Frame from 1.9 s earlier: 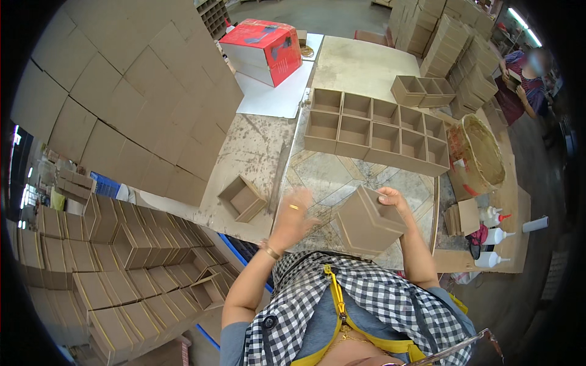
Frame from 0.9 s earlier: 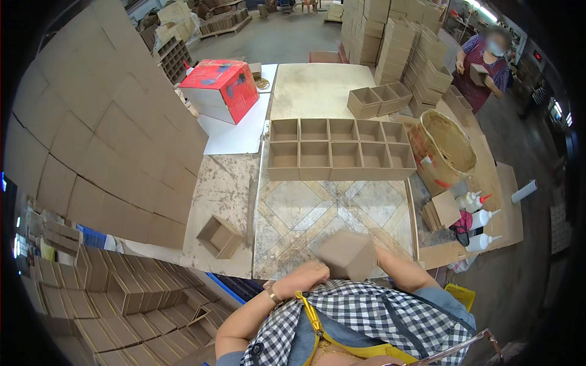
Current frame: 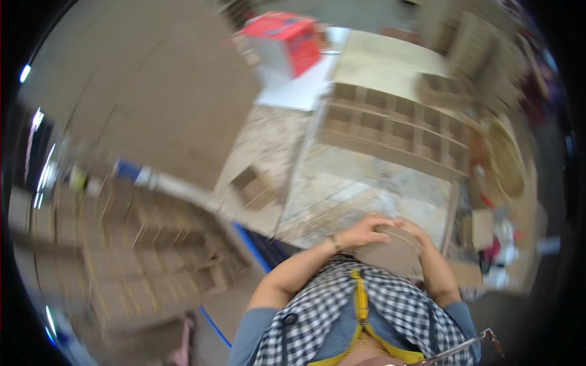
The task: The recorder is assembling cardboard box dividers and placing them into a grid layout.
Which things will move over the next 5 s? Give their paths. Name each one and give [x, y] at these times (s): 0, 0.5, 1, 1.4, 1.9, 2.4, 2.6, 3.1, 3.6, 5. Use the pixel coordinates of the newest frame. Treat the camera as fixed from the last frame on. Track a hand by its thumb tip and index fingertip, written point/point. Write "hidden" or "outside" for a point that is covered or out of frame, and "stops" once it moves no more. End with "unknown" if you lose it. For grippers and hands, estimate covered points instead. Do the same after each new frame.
open brown cardboard box: [392, 252] [381, 245] [377, 244] [389, 249] [448, 193] stops
open brown cardboard box: [211, 277] [211, 277] [211, 277] [211, 277] [211, 277] [211, 277] [211, 277] [213, 274] [256, 246] [379, 222]
left hand: [384, 238]/[391, 224] [372, 224]/[372, 219] [380, 211]/[384, 212] [367, 199]/[369, 201] [308, 224]/[309, 227] [365, 233]/[367, 231] [357, 233]/[362, 226] [235, 273]/[219, 267] [253, 256]/[244, 242] [349, 224]/[352, 219]
right hand: [383, 235]/[378, 230] [372, 233]/[366, 231] [390, 208]/[387, 197] [402, 256]/[401, 244] [441, 209]/[442, 206] [374, 238]/[379, 210] [378, 228]/[371, 220] [504, 151]/[508, 149] [352, 196]/[344, 188] [400, 201]/[394, 206]

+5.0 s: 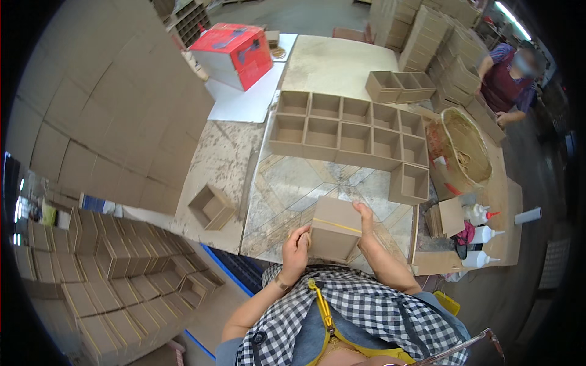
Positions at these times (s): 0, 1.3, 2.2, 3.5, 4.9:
open brown cardboard box: [335, 229] [383, 178] stops
open brown cardboard box: [212, 207] [211, 207] [295, 214] [318, 248] [340, 189]
left hand: [305, 234]/[308, 229] [226, 221]/[216, 216] [290, 239]/[286, 237] [281, 220]/[278, 219] [267, 236]/[266, 242]
right hand: [356, 202]/[351, 209] [364, 182]/[369, 184] [382, 207]/[384, 206] [304, 219]/[297, 216] [329, 212]/[336, 204]

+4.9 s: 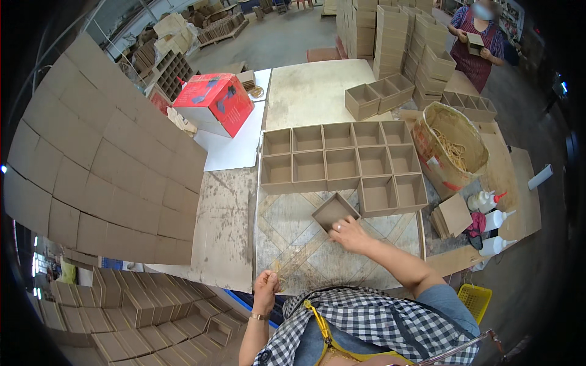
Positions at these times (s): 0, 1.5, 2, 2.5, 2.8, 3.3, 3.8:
open brown cardboard box: [336, 216] [344, 201] stops
open brown cardboard box: hidden hidden hidden hidden [224, 324] [224, 324] [219, 336]
left hand: [275, 273]/[275, 278] [361, 242]/[357, 235] [304, 271]/[304, 266] [207, 337]/[193, 334] [194, 335]/[182, 332] [231, 314]/[221, 317] [230, 324]/[226, 327]
right hand: [330, 239]/[336, 231] [345, 241]/[339, 230] [462, 146]/[468, 146] [376, 227]/[379, 225] [431, 160]/[431, 158] [387, 197]/[385, 192] [327, 239]/[326, 238]

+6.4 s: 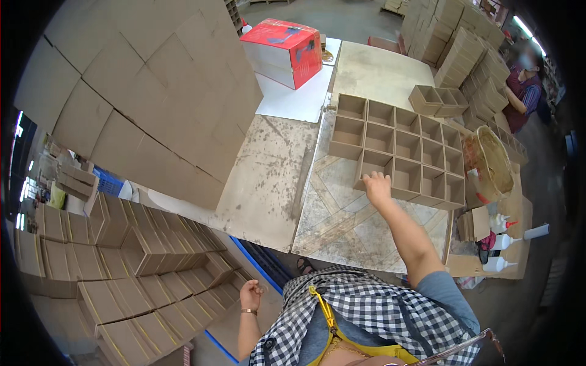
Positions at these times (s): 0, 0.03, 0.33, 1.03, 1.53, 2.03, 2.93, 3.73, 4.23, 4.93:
open brown cardboard box: [218, 268] [218, 268] [218, 268] [216, 268] [304, 275] [323, 266] [316, 240] [350, 169] [341, 165] [341, 165]
open brown cardboard box: [139, 250] [139, 250] [139, 250] [139, 250] [139, 250] [139, 250] [139, 250] [139, 250] [140, 256] [300, 274]
yellow rubber bands: hidden hidden hidden hidden [307, 273] [317, 270] [299, 272] [211, 279] [154, 263] [216, 262]
left hand: [252, 281]/[256, 280] [250, 282]/[255, 282] [246, 287]/[239, 282] [230, 276]/[229, 281] [287, 274]/[284, 271] [301, 248]/[299, 250] [304, 283]/[302, 286] [212, 276]/[206, 272] [155, 258]/[145, 261] [281, 266]/[278, 265]
right hand: [369, 184]/[366, 181] [369, 184]/[367, 180] [372, 193]/[371, 178] [321, 250]/[318, 248] [281, 259]/[287, 256] [309, 250]/[312, 245] [313, 217]/[321, 213] [342, 177]/[340, 163] [318, 232]/[315, 231] [280, 252]/[287, 253]

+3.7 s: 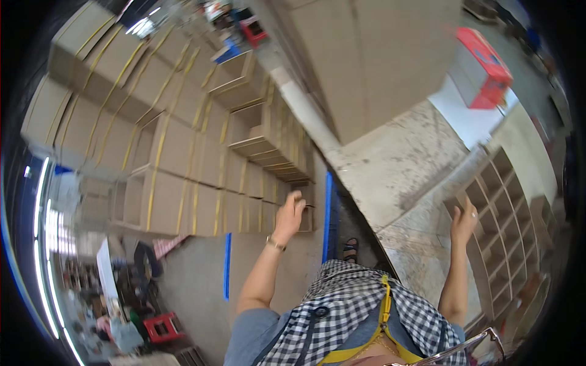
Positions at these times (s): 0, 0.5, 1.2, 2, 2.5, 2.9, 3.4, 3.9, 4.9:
open brown cardboard box: [253, 128] [252, 135] [379, 259] [423, 261] [436, 285] [450, 294] [469, 314] [477, 312] [477, 312]
yellow rubber bands: [299, 201] [261, 150] [328, 194] [404, 247] [411, 278] [405, 268] [398, 258] [426, 290] hidden
left hand: [303, 201]/[299, 193] [266, 147]/[253, 143] [375, 240]/[370, 237] [399, 265]/[403, 259] [412, 280]/[415, 277] [403, 299]/[400, 301] [411, 248]/[404, 252] [426, 292]/[428, 290] [294, 153]/[289, 141]
right hand: [458, 211]/[465, 199] [410, 236]/[409, 233] [382, 229]/[379, 233] [441, 235]/[436, 252] [455, 268]/[442, 284] [471, 298]/[462, 302] [453, 320]/[456, 318] [435, 305]/[460, 289] unknown

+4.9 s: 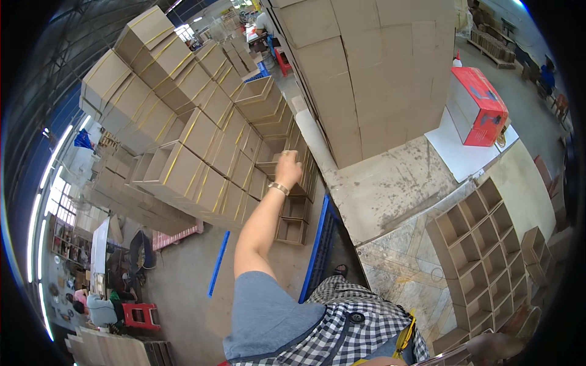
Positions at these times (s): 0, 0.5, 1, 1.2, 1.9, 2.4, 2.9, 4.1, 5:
open brown cardboard box: [277, 156] [285, 153] [334, 246] [349, 265] [398, 284] [379, 286] [378, 284] [423, 320] [455, 326]
left hand: [298, 163]/[297, 152] [285, 164]/[278, 156] [321, 239]/[323, 234] [341, 252]/[344, 248] [394, 269]/[400, 261] [379, 266]/[390, 258] [371, 238]/[375, 237] [349, 237]/[356, 228] [304, 188]/[305, 185]

